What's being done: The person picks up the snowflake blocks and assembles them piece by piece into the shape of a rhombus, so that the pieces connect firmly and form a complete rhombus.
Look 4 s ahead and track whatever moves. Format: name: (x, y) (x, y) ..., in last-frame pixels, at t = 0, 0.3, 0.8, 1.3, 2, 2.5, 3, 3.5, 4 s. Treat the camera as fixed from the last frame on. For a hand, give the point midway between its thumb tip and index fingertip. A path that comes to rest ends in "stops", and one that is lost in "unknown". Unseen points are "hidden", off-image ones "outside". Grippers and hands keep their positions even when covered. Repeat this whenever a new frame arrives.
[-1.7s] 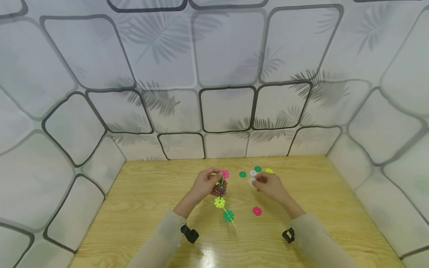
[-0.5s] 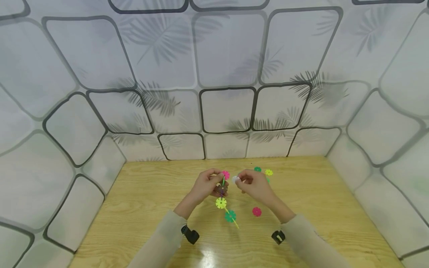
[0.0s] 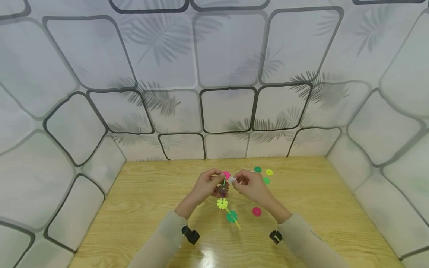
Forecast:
multicolored snowflake block assembly: (223, 197) (224, 197) (226, 198) (224, 196) (220, 194) (218, 191) stops
white snowflake block: (233, 180) (232, 179) (231, 180) (229, 178) (225, 177) stops
left hand: (226, 176) (227, 176) (228, 178) (225, 175) (222, 173) stops
right hand: (232, 183) (232, 183) (232, 184) (229, 182) (238, 189) (248, 199) (252, 205) (254, 210) (254, 211)

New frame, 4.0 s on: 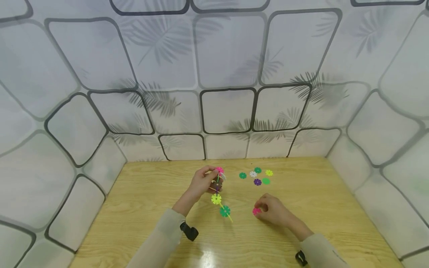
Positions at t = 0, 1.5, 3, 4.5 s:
pink snowflake block: (257, 211) (246, 192) (232, 186) (231, 186)
right hand: (254, 212) (246, 190) (233, 183) (231, 184)

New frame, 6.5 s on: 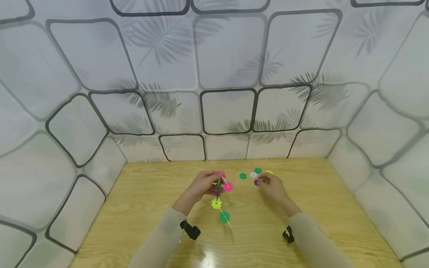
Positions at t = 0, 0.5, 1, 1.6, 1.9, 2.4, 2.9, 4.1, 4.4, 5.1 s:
purple snowflake block: (257, 182) (257, 182) (257, 182) (257, 183) (257, 184) (250, 184) (244, 183) (232, 190) stops
right hand: (258, 180) (258, 182) (258, 182) (258, 184) (257, 185) (251, 185) (244, 186) (233, 193) stops

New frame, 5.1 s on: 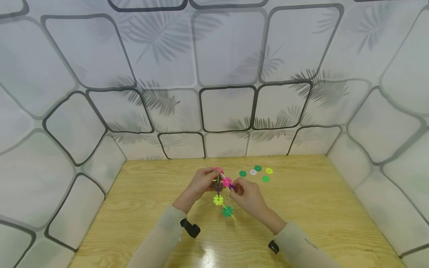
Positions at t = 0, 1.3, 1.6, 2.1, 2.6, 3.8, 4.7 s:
white snowflake block: (223, 176) hidden hidden (219, 176) (216, 175) stops
pink snowflake block: (227, 182) (225, 183) (225, 183) (227, 180) (223, 177) (221, 176) (220, 175)
purple snowflake block: (232, 187) (232, 184) (232, 183) (231, 183) (230, 181) (228, 179) (228, 178)
left hand: (223, 172) (226, 180) (226, 178) (228, 177) (225, 176) stops
right hand: (231, 190) (230, 186) (231, 185) (231, 185) (243, 180) (268, 179) (265, 178)

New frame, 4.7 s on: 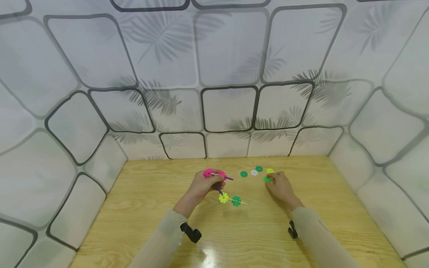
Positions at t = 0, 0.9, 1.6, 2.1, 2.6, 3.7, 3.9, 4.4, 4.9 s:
light green snowflake block: (267, 179) (268, 180) (258, 176) (246, 176) (241, 179) (237, 177) stops
right hand: (266, 179) (267, 180) (259, 174) (246, 174) (240, 177) (237, 176) stops

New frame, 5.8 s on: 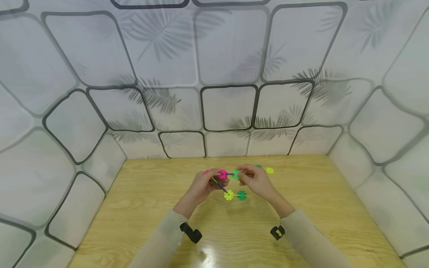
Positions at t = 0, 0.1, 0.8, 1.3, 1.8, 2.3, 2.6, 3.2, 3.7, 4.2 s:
multicolored snowflake block assembly: (224, 188) (224, 188) (226, 197) (227, 199) stops
pink snowflake block: (223, 174) (222, 175) (221, 186) (221, 190) stops
purple snowflake block: (230, 174) (230, 174) (227, 182) (227, 185) stops
light green snowflake block: (237, 174) (237, 175) (233, 180) (233, 181) stops
left hand: (224, 171) (224, 171) (229, 179) (231, 181) stops
right hand: (237, 172) (237, 172) (234, 175) (233, 178) (239, 175) (260, 165) (268, 167) (271, 170) stops

